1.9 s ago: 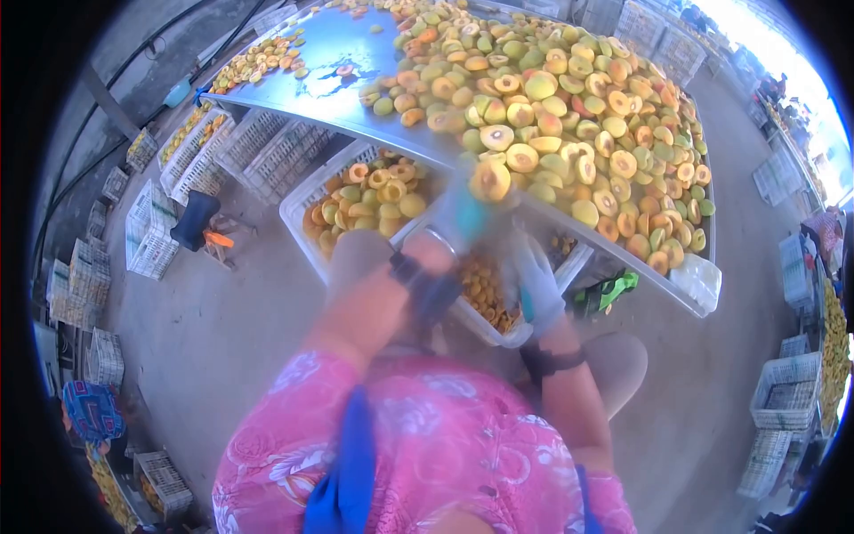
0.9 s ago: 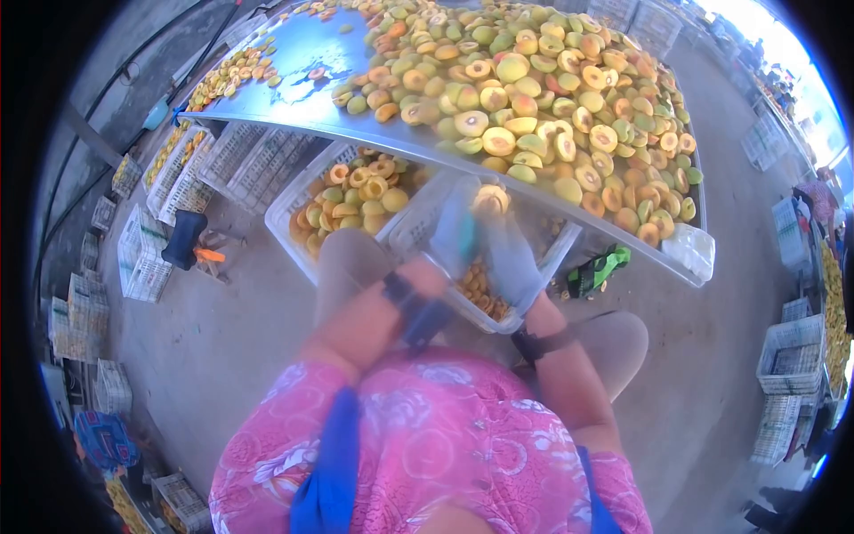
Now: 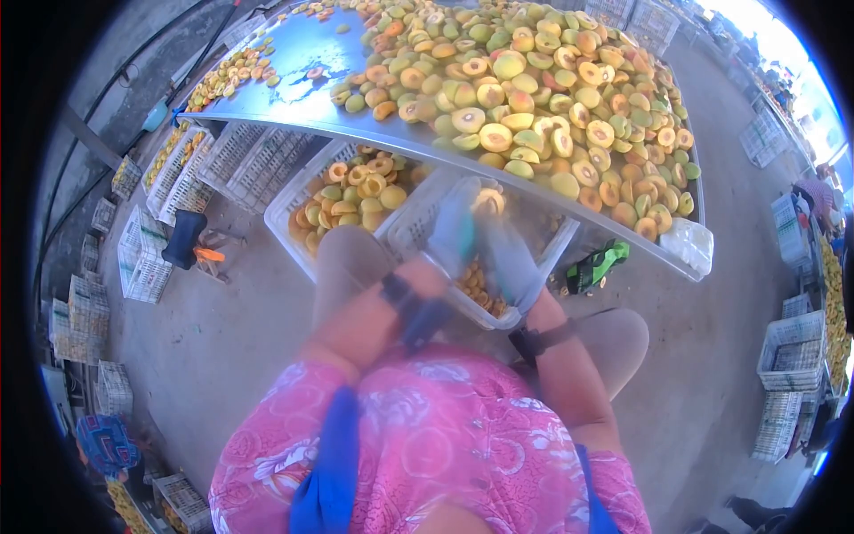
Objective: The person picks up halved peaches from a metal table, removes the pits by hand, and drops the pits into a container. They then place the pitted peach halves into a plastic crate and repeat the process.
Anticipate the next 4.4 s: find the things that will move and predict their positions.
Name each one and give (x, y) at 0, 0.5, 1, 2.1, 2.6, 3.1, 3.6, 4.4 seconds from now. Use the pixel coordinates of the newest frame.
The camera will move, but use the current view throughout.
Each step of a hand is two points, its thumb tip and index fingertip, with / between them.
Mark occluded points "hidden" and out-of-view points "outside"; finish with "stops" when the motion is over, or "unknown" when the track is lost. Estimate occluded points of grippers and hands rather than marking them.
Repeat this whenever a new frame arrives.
small metal pitting tool: (488, 211) hidden hidden (417, 229) (411, 219) (460, 184) (463, 195) hidden
yellow peach half: (488, 203) (486, 207) (488, 220) (410, 222) (321, 198) hidden hidden hidden
left hand: (472, 186)/(491, 190) (475, 192)/(490, 198) (486, 182)/(501, 211) (382, 178)/(419, 185) (299, 188)/(317, 180) (347, 155)/(346, 144) (471, 129)/(467, 111) (259, 280)/(235, 289)
right hand: (493, 218)/(476, 230) (488, 228)/(473, 236) (485, 240)/(472, 254) (436, 238)/(425, 260) (431, 220)/(414, 241) (473, 187)/(456, 202) (487, 182)/(469, 196) (468, 260)/(470, 257)

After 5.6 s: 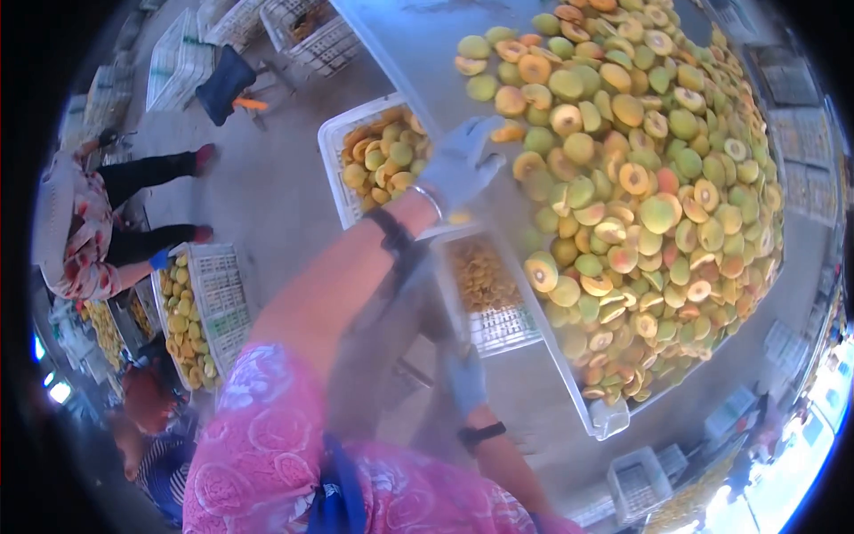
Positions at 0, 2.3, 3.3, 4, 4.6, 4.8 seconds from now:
small metal pitting tool: hidden (518, 389) (503, 362) hidden hidden hidden
orange peach half: hidden (517, 376) (496, 370) (487, 365) (491, 371) (446, 330)
left hand: (499, 162)/(499, 123) (526, 359)/(534, 378) (501, 358)/(510, 366) (498, 358)/(498, 360) (505, 356)/(499, 367) (448, 315)/(462, 328)
right hand: (451, 353)/(460, 347) (506, 397)/(511, 378) (478, 368)/(507, 355) (479, 368)/(471, 352) (482, 386)/(466, 388) (488, 391)/(469, 393)

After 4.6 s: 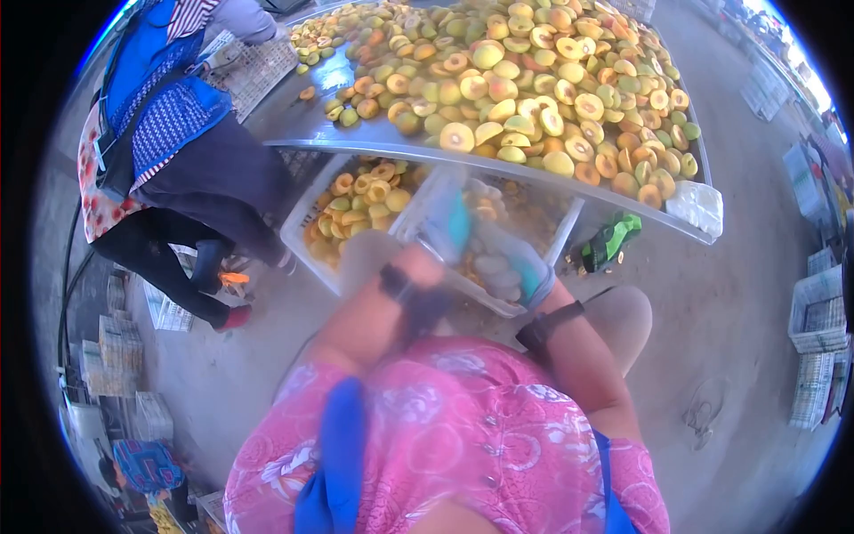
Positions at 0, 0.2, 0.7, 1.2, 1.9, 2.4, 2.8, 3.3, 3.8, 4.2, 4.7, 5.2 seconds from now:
small metal pitting tool: hidden hidden hidden (489, 180) (495, 189) hidden hidden hidden hidden (488, 201) (490, 194) (491, 188)
orange peach half: (483, 210) (393, 191) hidden hidden hidden hidden hidden hidden hidden hidden hidden hidden
pale yellow peach half: (456, 139) (456, 139) (459, 139) (462, 159) (493, 180) (493, 194) (494, 201) (485, 210) (477, 215) (370, 185) hidden hidden
yellow-orange peach half: (487, 132) (487, 132) (487, 132) (487, 132) (487, 132) (487, 132) (487, 132) (487, 132) (487, 132) (487, 132) (478, 123) (463, 171)
left hand: (460, 163)/(481, 194) (369, 157)/(398, 171) (462, 145)/(452, 112) (467, 149)/(479, 146) (473, 163)/(493, 164) (484, 155)/(510, 181) (485, 162)/(506, 188) (484, 173)/(502, 198) (462, 177)/(480, 191) (350, 157)/(374, 158) (487, 132)/(470, 111) (458, 168)/(470, 153)
right hand: (489, 226)/(479, 250) (503, 228)/(482, 243) (493, 207)/(475, 220) (489, 198)/(482, 207) (493, 198)/(484, 206) (491, 226)/(479, 227) (485, 223)/(472, 235) (488, 227)/(477, 244) (476, 234)/(467, 257) (503, 212)/(485, 223) (499, 202)/(480, 217) (494, 205)/(483, 205)

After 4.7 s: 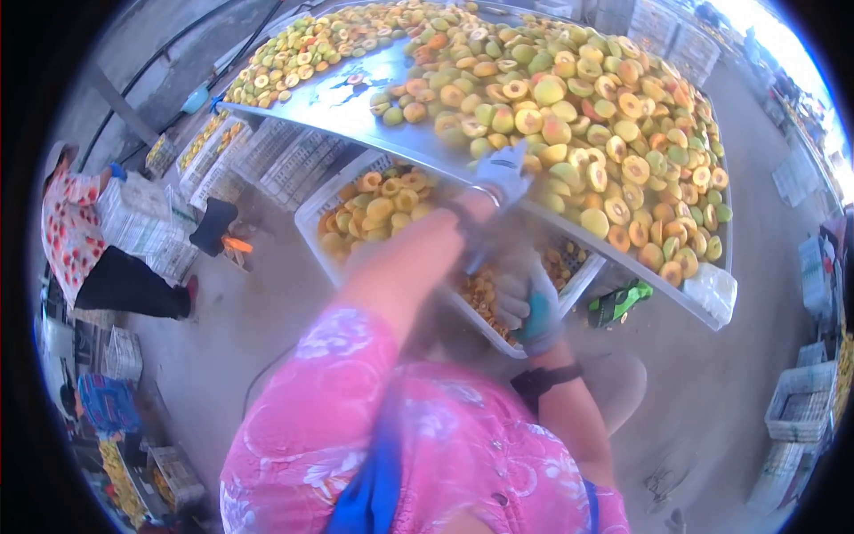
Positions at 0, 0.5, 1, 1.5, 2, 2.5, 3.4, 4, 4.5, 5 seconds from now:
yellow-orange peach half: (528, 163) (510, 216) (525, 238) (529, 248) (522, 258) (407, 189) hidden hidden hidden hidden
yellow-orange peach half: (505, 174) (505, 174) (505, 174) (505, 174) (505, 174) (505, 174) (505, 177) (519, 238) (522, 242) (525, 250)
left hand: (534, 174)/(522, 147) (502, 209)/(517, 195) (509, 217)/(528, 221) (517, 210)/(532, 225) (522, 221)/(530, 257) (398, 158)/(420, 171) (508, 174)/(505, 169) (519, 237)/(528, 226) (516, 212)/(532, 228) (513, 208)/(529, 240)
right hand: (535, 255)/(514, 266) (529, 256)/(517, 252) (529, 255)/(527, 243) (512, 272)/(510, 253) (514, 278)/(498, 294) (529, 270)/(509, 287) (533, 259)/(510, 270) (531, 255)/(523, 250) (522, 261)/(512, 260) (508, 281)/(498, 277)

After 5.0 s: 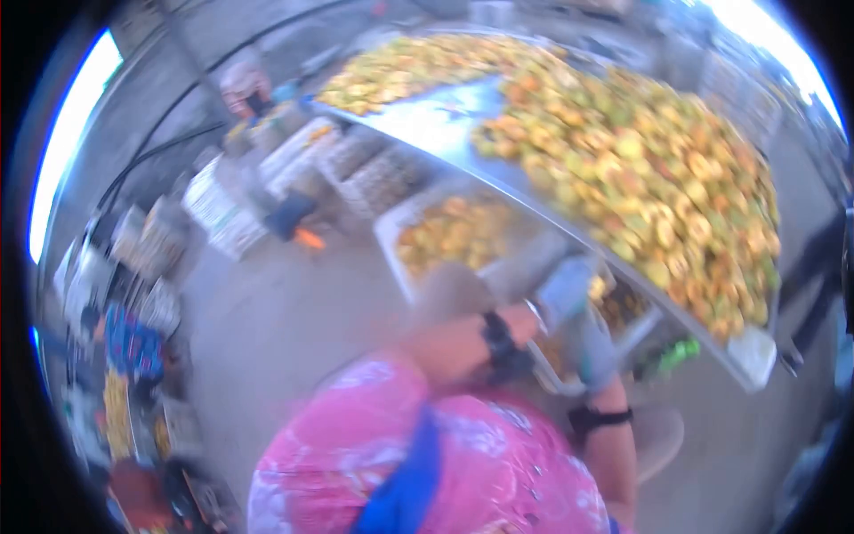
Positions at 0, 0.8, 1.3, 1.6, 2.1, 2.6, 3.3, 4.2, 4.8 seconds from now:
yellow-orange peach half: (598, 286) (581, 297) hidden hidden hidden hidden hidden hidden hidden
yellow peach half: hidden hidden hidden hidden hidden (577, 214) (590, 274) (605, 291) (624, 303)
left hand: (594, 247)/(603, 277) (594, 262)/(587, 309) (494, 228)/(488, 207) (533, 205)/(529, 192) (570, 216)/(565, 199) (583, 227)/(584, 222) (579, 271)/(585, 263) (599, 271)/(608, 276) (622, 270)/(628, 292)
right hand: (575, 315)/(566, 311) (579, 311)/(562, 328) (596, 302)/(575, 303) (597, 297)/(574, 298) (600, 296)/(581, 299) (587, 296)/(582, 307) (594, 293)/(585, 298) (599, 301)/(581, 302) (607, 318)/(589, 314)

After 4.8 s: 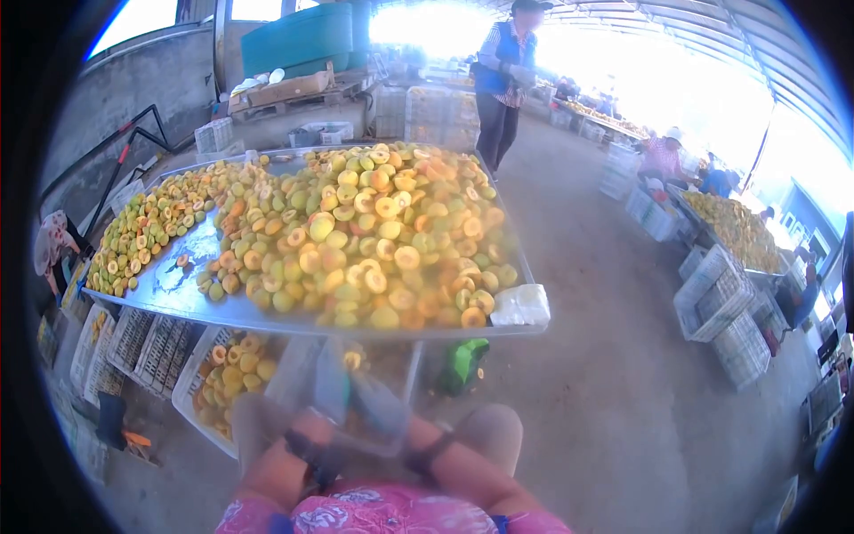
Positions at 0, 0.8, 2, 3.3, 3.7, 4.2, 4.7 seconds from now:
small metal pitting tool: hidden hidden (304, 387) (354, 311) (332, 307) (326, 355) (314, 371)
yellow peach half: (352, 359) (345, 365) (218, 355) hidden hidden hidden hidden
left hand: (332, 337)/(353, 349) (314, 337)/(343, 353) (208, 337)/(224, 341) (258, 326)/(254, 318) (230, 386)/(228, 368) (215, 373)/(212, 370) (222, 353)/(220, 356)
right hand: (355, 377)/(343, 383) (345, 381)/(338, 395) (319, 390)/(311, 406) (349, 322)/(352, 327) (330, 315)/(332, 327) (323, 362)/(328, 370) (310, 383)/(316, 388)

